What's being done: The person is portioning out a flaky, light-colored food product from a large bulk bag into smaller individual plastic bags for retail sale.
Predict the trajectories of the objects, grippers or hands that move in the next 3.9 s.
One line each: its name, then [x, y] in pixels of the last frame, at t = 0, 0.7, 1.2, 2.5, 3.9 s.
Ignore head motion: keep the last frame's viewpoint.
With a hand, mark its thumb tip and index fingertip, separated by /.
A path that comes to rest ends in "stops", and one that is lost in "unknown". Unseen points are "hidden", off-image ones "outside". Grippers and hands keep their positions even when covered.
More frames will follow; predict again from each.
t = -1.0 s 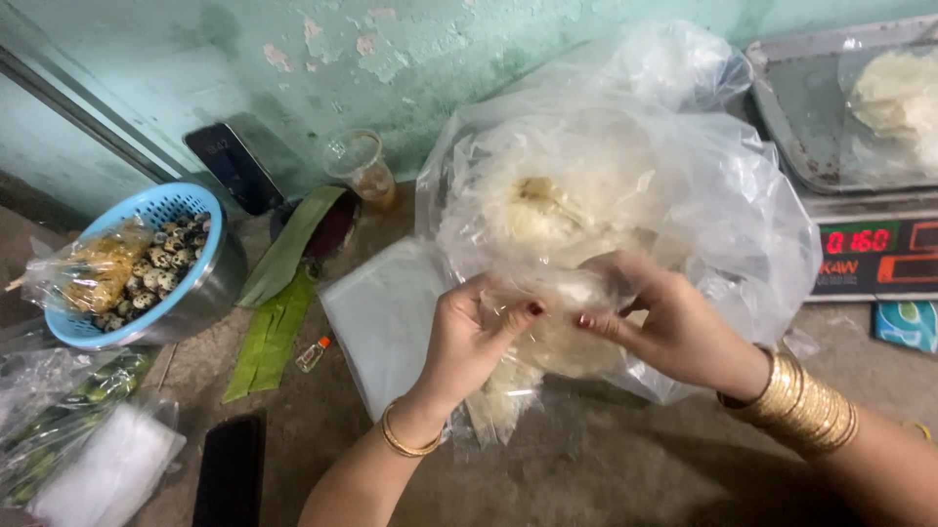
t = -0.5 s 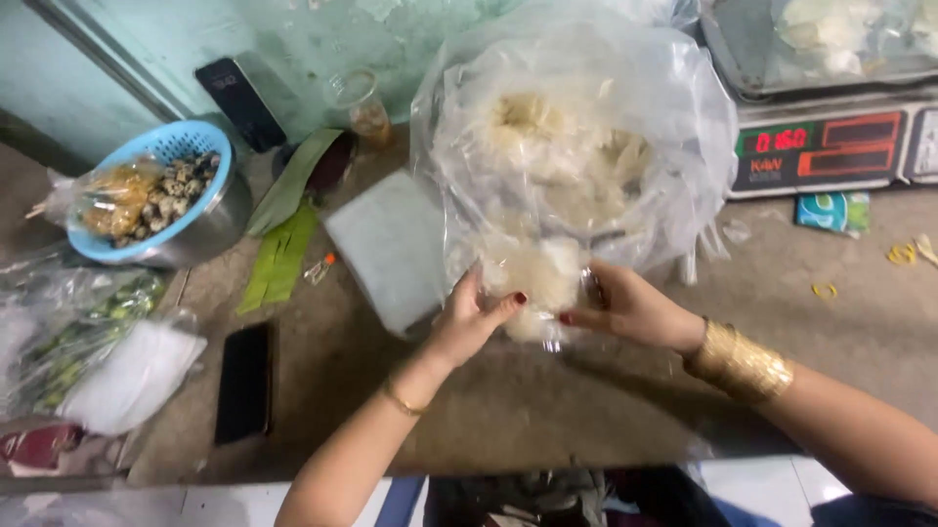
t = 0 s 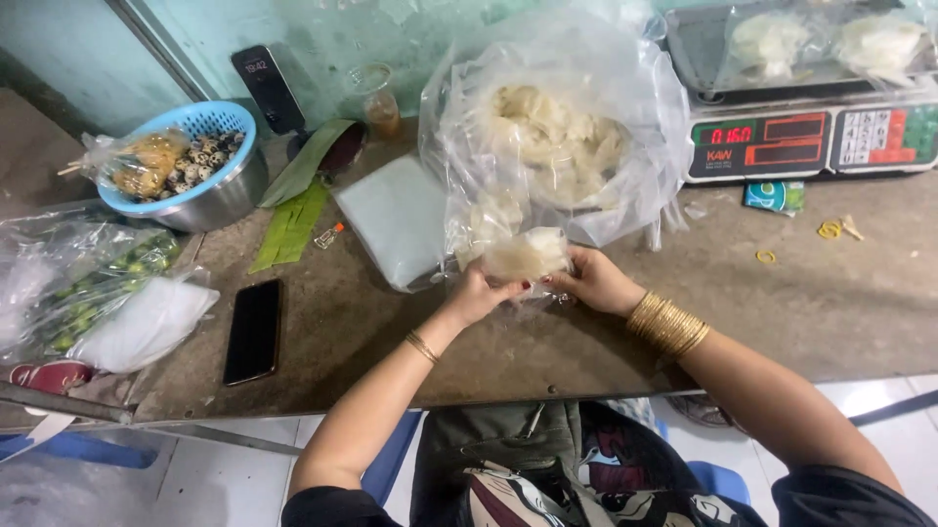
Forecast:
small clear plastic bag of pale flakes: [528, 259] [528, 267] [528, 270] [544, 323] [541, 308]
left hand: [529, 287]/[516, 262] [534, 288]/[527, 271] [517, 266]/[510, 256] [526, 368]/[529, 292] [511, 373]/[521, 319]
right hand: [536, 275]/[546, 272] [538, 283]/[545, 283] [550, 291]/[549, 267] [576, 356]/[570, 273] [566, 378]/[547, 315]

